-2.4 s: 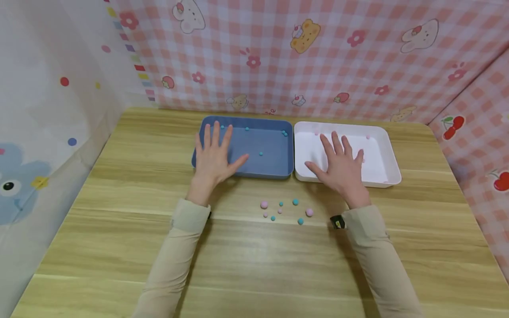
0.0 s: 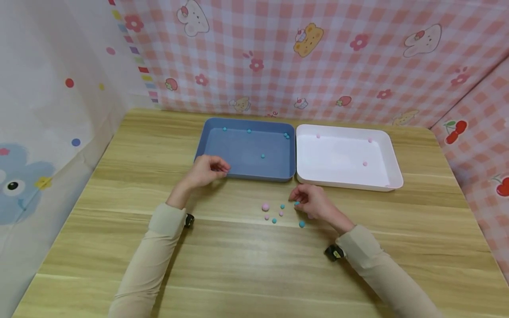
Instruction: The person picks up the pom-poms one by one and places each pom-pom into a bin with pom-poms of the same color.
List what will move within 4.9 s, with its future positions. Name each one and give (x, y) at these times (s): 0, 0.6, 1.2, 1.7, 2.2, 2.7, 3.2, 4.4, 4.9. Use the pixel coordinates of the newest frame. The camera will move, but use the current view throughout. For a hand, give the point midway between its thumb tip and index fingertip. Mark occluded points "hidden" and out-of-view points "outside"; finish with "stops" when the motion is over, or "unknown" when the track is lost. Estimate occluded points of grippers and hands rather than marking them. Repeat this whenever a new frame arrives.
teal pom-pom: (297, 204) (296, 189) (288, 174) (278, 160) (269, 149) (260, 142) hidden (258, 175) (258, 175)
right hand: (291, 201) (291, 186) (283, 171) (274, 158) (266, 147) (259, 139) (253, 136) (256, 138) (268, 154)

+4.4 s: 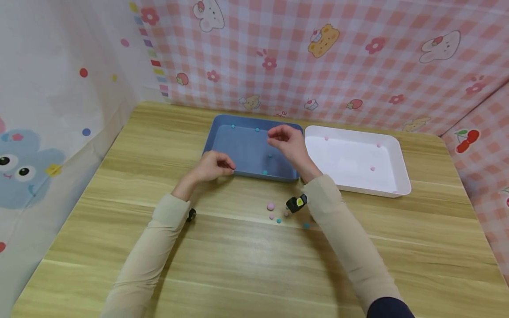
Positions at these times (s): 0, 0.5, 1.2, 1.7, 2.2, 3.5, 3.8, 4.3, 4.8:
small teal pom-pom: (288, 207) (288, 207) (288, 207) (288, 207) (287, 206) (284, 183) (286, 172) hidden hidden
right hand: (266, 138) (277, 154) (283, 181) (283, 198) (282, 202) (282, 181) (283, 167) (280, 151) (277, 144)

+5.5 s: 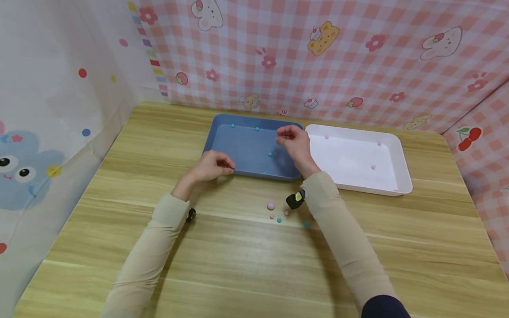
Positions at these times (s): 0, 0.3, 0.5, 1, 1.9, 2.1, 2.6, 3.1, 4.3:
right hand: (275, 136) (276, 138) (278, 143) (282, 161) (295, 201) (296, 210) (298, 219) (299, 220) (296, 211)

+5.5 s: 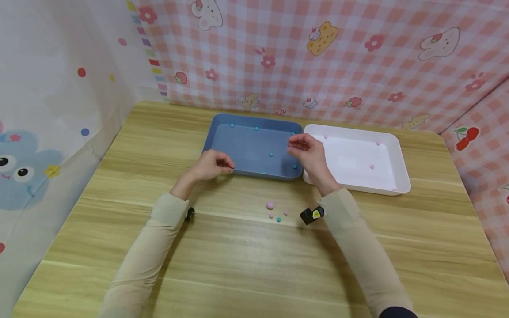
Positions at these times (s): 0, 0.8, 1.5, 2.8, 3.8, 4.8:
right hand: (286, 145) (282, 137) (288, 157) (272, 214) (273, 217) (291, 157)

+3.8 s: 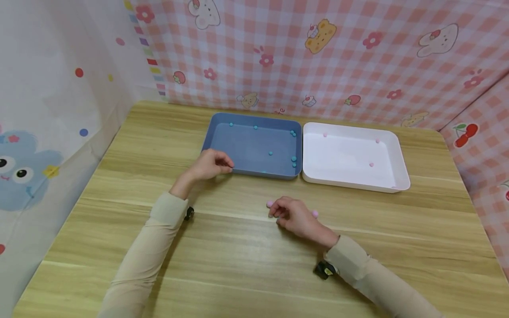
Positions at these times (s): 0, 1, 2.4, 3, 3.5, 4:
right hand: (273, 216) (290, 155) (281, 129) (291, 134) (310, 148) (339, 166)

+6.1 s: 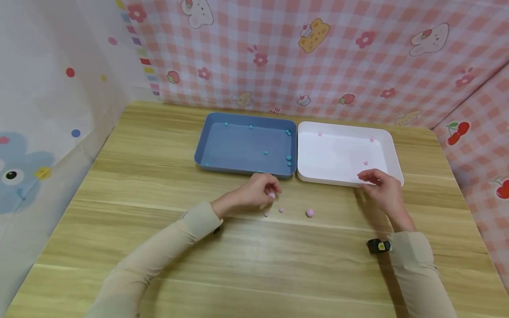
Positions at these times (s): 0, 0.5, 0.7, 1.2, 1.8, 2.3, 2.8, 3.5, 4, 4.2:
large pink pom-pom: (272, 195) (288, 172) (295, 165) (305, 156) (322, 168) (335, 178) hidden hidden hidden hidden
left hand: (273, 193) (289, 172) (296, 166) (305, 155) (319, 147) (316, 142) (297, 146) (282, 175) (279, 196) (277, 201)

